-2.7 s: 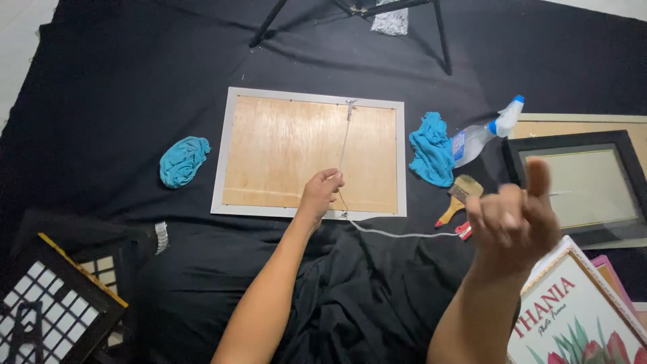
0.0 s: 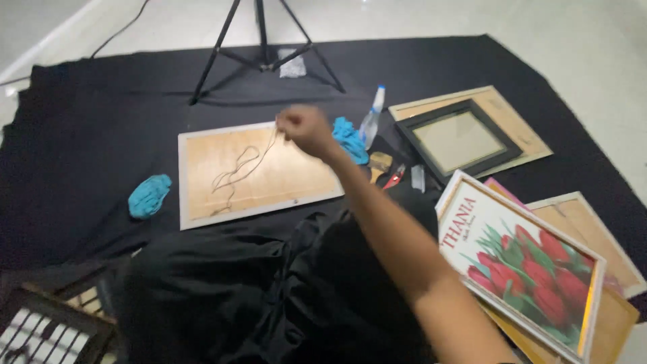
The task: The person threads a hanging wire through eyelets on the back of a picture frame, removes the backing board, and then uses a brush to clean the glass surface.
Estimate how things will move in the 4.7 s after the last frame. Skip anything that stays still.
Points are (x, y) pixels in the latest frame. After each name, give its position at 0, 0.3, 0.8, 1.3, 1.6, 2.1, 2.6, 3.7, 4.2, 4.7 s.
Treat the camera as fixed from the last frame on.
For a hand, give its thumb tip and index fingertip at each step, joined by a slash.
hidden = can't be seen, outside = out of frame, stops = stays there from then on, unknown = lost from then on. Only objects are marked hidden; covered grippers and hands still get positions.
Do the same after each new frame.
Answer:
white picture frame with plywood backing: (259, 172) (259, 172) (259, 172) (265, 166) (268, 167) (257, 163) (239, 146) (246, 109) stops
white hanging cord: (243, 169) (243, 169) (243, 169) (243, 169) (243, 169) (243, 169) (243, 169) (224, 174) stops
left hand: (50, 328)/(55, 347) (200, 177)/(216, 192) (217, 155)/(207, 161) (218, 174)/(197, 182) (215, 173)/(192, 186) (216, 173)/(186, 182) (271, 157)/(263, 152) (264, 150)/(262, 161) stops
right hand: (286, 126)/(283, 127) (300, 85)/(297, 86) (326, 151)/(334, 149) (324, 161)/(337, 155) (330, 161)/(344, 160) (322, 162)/(340, 164) (292, 162)/(299, 162) (283, 166)/(289, 166) stops

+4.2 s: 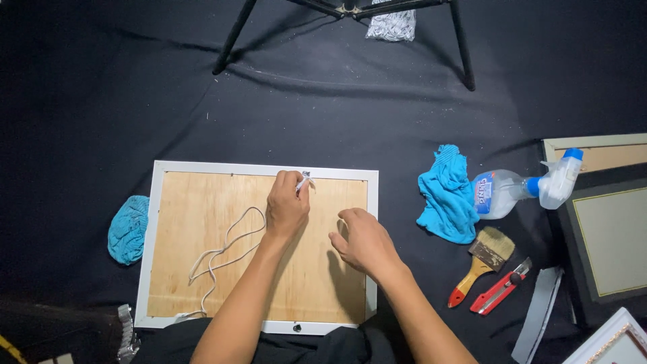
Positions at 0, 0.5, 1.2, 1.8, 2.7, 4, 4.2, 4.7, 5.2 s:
white hanging cord: (233, 246) (232, 245) (226, 248) (223, 249) (227, 252) (252, 250) stops
left hand: (305, 183)/(302, 183) (302, 176)/(301, 188) (302, 182)/(298, 179) (292, 172)/(286, 194) (293, 184)/(295, 167) (350, 196)/(334, 174) (320, 180)/(315, 181) stops
right hand: (336, 233)/(344, 215) (335, 234)/(343, 216) (335, 235)/(342, 216) (330, 235)/(338, 216) (339, 220)/(352, 201) (366, 221)/(379, 206) (352, 221)/(359, 209) (349, 220)/(358, 210) (344, 219)/(352, 205)

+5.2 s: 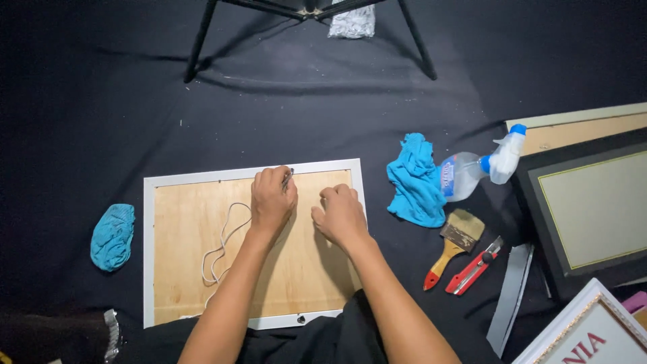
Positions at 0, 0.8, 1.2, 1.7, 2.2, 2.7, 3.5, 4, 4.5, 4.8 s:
white hanging cord: (223, 243) (228, 243) (225, 241) (226, 245) (229, 242) (236, 237) stops
left hand: (290, 179)/(290, 174) (289, 175)/(289, 174) (287, 169)/(287, 172) (284, 169)/(284, 177) (284, 168)/(284, 159) (289, 176)/(287, 172) (296, 173)/(293, 173) (293, 175)/(291, 174) (295, 175)/(294, 166) (291, 175)/(291, 174)
right hand: (315, 210)/(324, 197) (320, 208)/(328, 197) (315, 202)/(317, 195) (301, 180)/(303, 177) (299, 172)/(299, 168) (306, 179)/(311, 173) (309, 159)/(316, 172) (305, 174)/(302, 171) (309, 178)/(302, 170) (311, 181)/(302, 172)

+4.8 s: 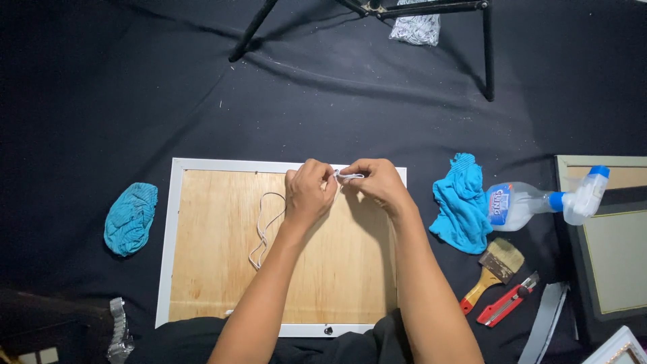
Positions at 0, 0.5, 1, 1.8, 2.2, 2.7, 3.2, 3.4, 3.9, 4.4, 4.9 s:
right hand: (354, 187)/(344, 176) (353, 186)/(343, 180) (350, 185)/(343, 180) (342, 182)/(341, 179) (341, 177)/(341, 175) (334, 175)/(341, 176) (334, 177)/(338, 177) stops

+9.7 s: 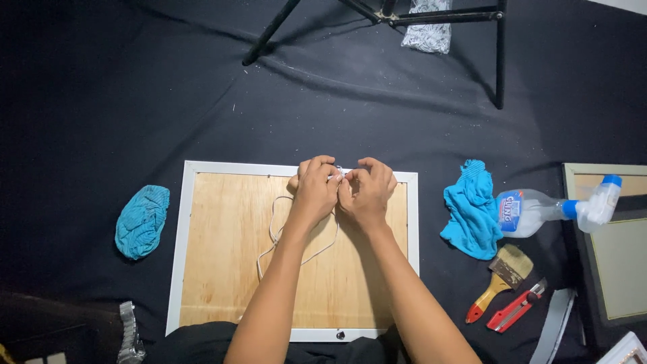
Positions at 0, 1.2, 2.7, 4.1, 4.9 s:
white hanging cord: (275, 238) (275, 237) (275, 237) (273, 237) (370, 297)
left hand: (340, 176)/(339, 179) (341, 176)/(339, 177) (340, 176)/(339, 178) (345, 187)/(340, 188) (389, 328)/(387, 324)
right hand: (345, 180)/(349, 181) (345, 179)/(350, 181) (344, 178)/(349, 181) (351, 205)/(360, 197) (403, 254)/(392, 253)

